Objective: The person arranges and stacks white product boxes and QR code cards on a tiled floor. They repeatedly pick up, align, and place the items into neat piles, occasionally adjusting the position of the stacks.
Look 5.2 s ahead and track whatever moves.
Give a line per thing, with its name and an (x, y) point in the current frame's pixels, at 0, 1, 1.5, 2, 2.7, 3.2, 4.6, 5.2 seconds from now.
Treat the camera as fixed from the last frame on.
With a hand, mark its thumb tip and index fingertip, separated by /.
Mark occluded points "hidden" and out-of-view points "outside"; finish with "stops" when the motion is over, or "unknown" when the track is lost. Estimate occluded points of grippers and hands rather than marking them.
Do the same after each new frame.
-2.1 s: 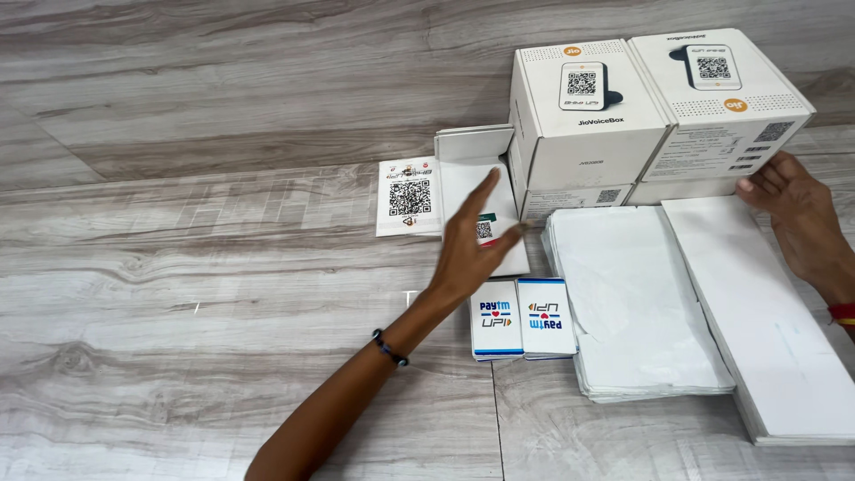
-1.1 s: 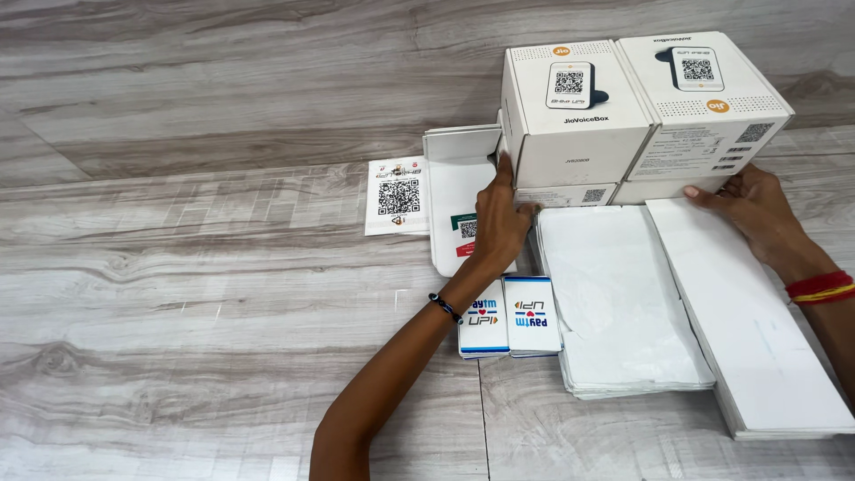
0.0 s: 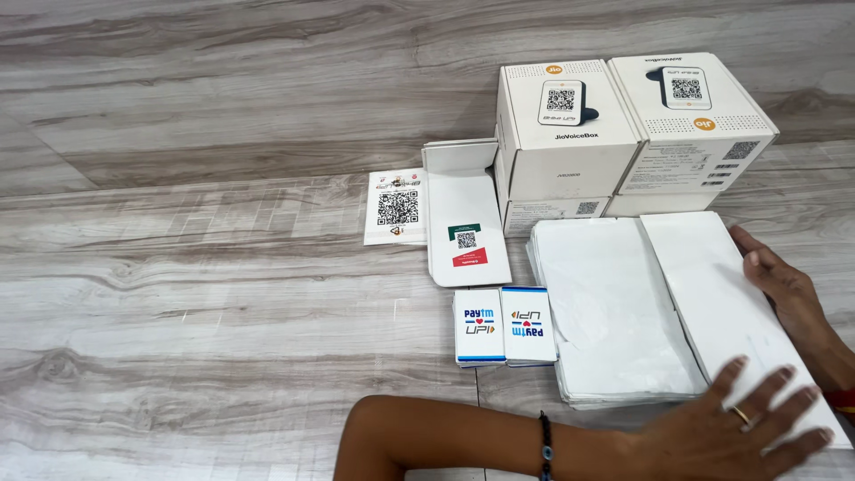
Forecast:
left hand: outside/(836, 433) outside/(808, 411) (565, 225)/(565, 187) (585, 272)/(584, 236) (542, 402)/(587, 350) (575, 407)/(582, 349) (481, 357)/(451, 305) (464, 350)/(444, 309)
right hand: (744, 255)/(735, 237) (736, 269)/(745, 229) (674, 238)/(680, 205) (634, 294)/(638, 255) (624, 412)/(602, 344) (615, 409)/(602, 348) (542, 368)/(516, 272) (512, 389)/(485, 331)

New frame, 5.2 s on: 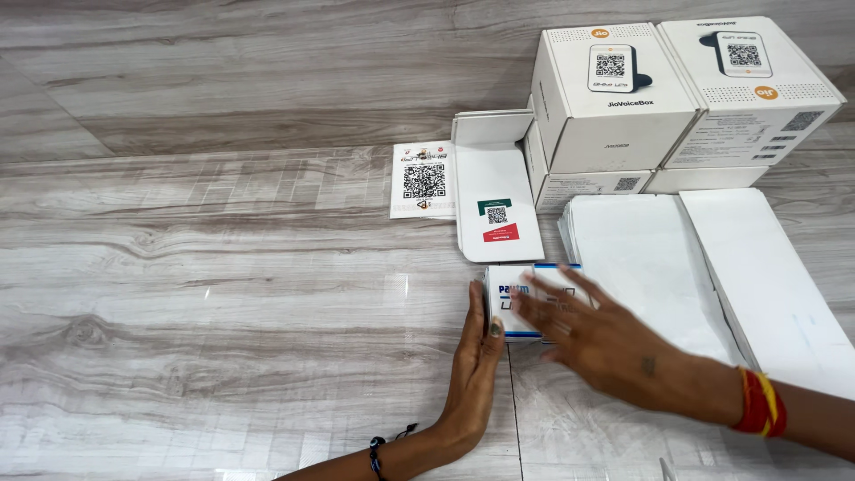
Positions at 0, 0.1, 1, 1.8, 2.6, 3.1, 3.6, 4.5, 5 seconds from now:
left hand: (499, 327)/(474, 286) (492, 321)/(473, 284) (460, 253)/(457, 224) (441, 127)/(437, 135) (482, 275)/(469, 205) (480, 275)/(463, 189) (400, 187)/(374, 172) (416, 181)/(391, 179) (430, 167)/(417, 165)
right hand: (545, 368)/(519, 309) (538, 386)/(510, 336) outside/(547, 471) outside/(538, 460) outside/(542, 475) stops

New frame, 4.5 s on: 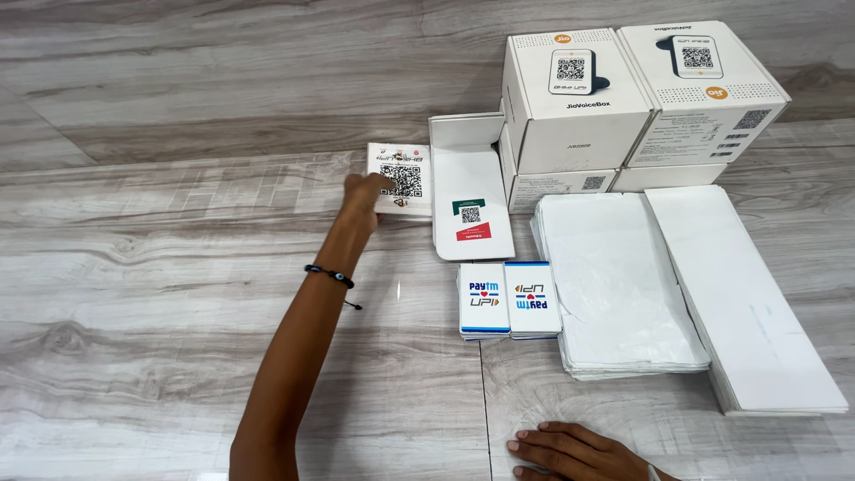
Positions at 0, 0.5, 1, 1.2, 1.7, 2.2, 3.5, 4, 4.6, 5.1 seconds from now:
BHIM UPI QR code cards: (401, 180) (408, 172) (401, 173) (395, 178) (402, 170) (383, 138) (623, 272) (606, 255) (604, 253) (613, 255)
left hand: (396, 186)/(373, 184) (409, 172)/(397, 171) (395, 175)/(384, 175) (384, 185)/(379, 183) (397, 185)/(396, 183) (376, 163)/(374, 160) (588, 257)/(554, 197) (606, 278)/(556, 218) (617, 302)/(601, 231) (618, 338)/(617, 287)
right hand: outside/(518, 468) outside/(517, 466) outside/(517, 467) (536, 480)/(514, 460) (534, 479)/(514, 455) (533, 472)/(516, 451) (634, 304)/(667, 224) (628, 321)/(615, 258) (627, 319)/(610, 281) (666, 281)/(662, 234)

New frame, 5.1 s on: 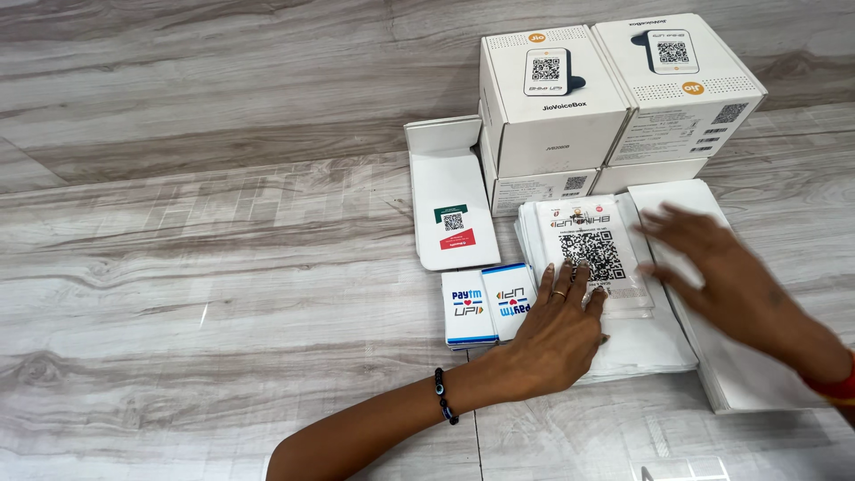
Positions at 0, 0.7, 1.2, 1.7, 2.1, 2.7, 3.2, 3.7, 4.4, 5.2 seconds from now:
left hand: (600, 340)/(596, 289) (723, 262)/(650, 231) (758, 307)/(717, 238) (767, 408)/(801, 346) (772, 442)/(805, 345) (517, 366)/(497, 269) (503, 351)/(490, 268) (506, 349)/(483, 267) (492, 334)/(473, 275) (492, 352)/(476, 262)
right hand: (643, 280)/(637, 234) (742, 203)/(713, 193) (751, 198)/(716, 191) (747, 200)/(715, 194) (741, 198)/(713, 191) (621, 298)/(611, 261) (553, 378)/(539, 330) (547, 385)/(539, 331) stops

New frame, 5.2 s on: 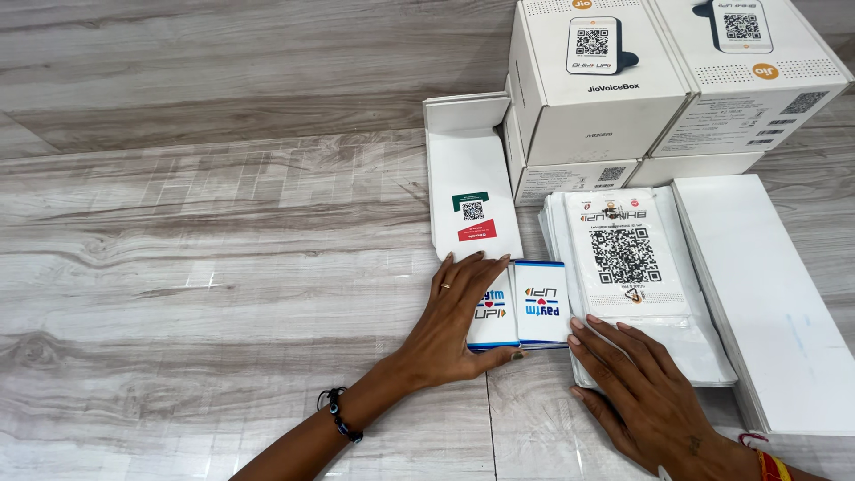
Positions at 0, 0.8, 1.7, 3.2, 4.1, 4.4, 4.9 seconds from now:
left hand: (516, 361)/(504, 262) (524, 360)/(512, 269) (472, 324)/(451, 266) (516, 347)/(459, 260) (511, 353)/(460, 261) stops
right hand: (576, 398)/(572, 340) (568, 410)/(564, 339) (556, 427)/(551, 377) (567, 434)/(562, 390) (543, 355)/(504, 237) (543, 350)/(500, 233) (549, 367)/(506, 247)

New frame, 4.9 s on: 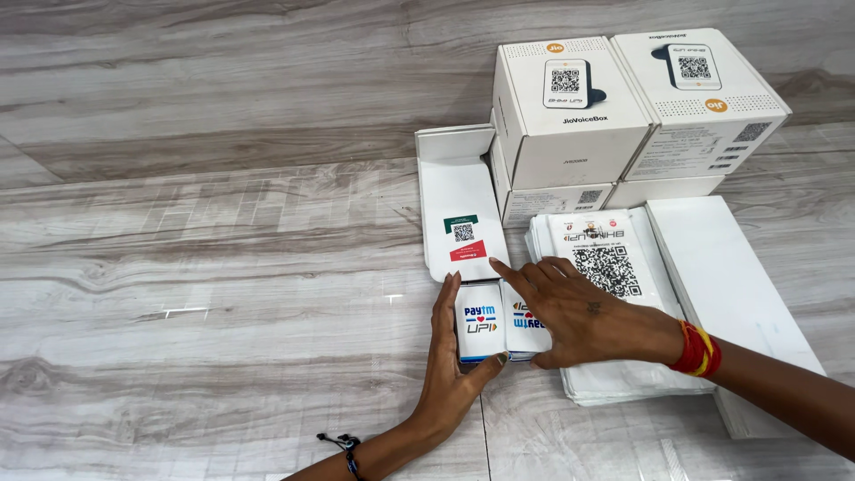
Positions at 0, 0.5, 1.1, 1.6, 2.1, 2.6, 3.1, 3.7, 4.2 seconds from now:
left hand: (504, 361)/(455, 274) (505, 359)/(455, 278) (511, 373)/(452, 275) (539, 393)/(542, 338) (500, 351)/(490, 278) (531, 388)/(522, 262) (529, 365)/(534, 241) (528, 359)/(533, 234) (551, 379)/(541, 254)
right hand: (538, 371)/(494, 260) (546, 387)/(503, 267) (547, 374)/(518, 265) (630, 407)/(597, 364) (618, 405)/(599, 345) (598, 414)/(584, 356) (594, 416)/(586, 361) (594, 414)/(585, 360) (600, 413)/(598, 341)

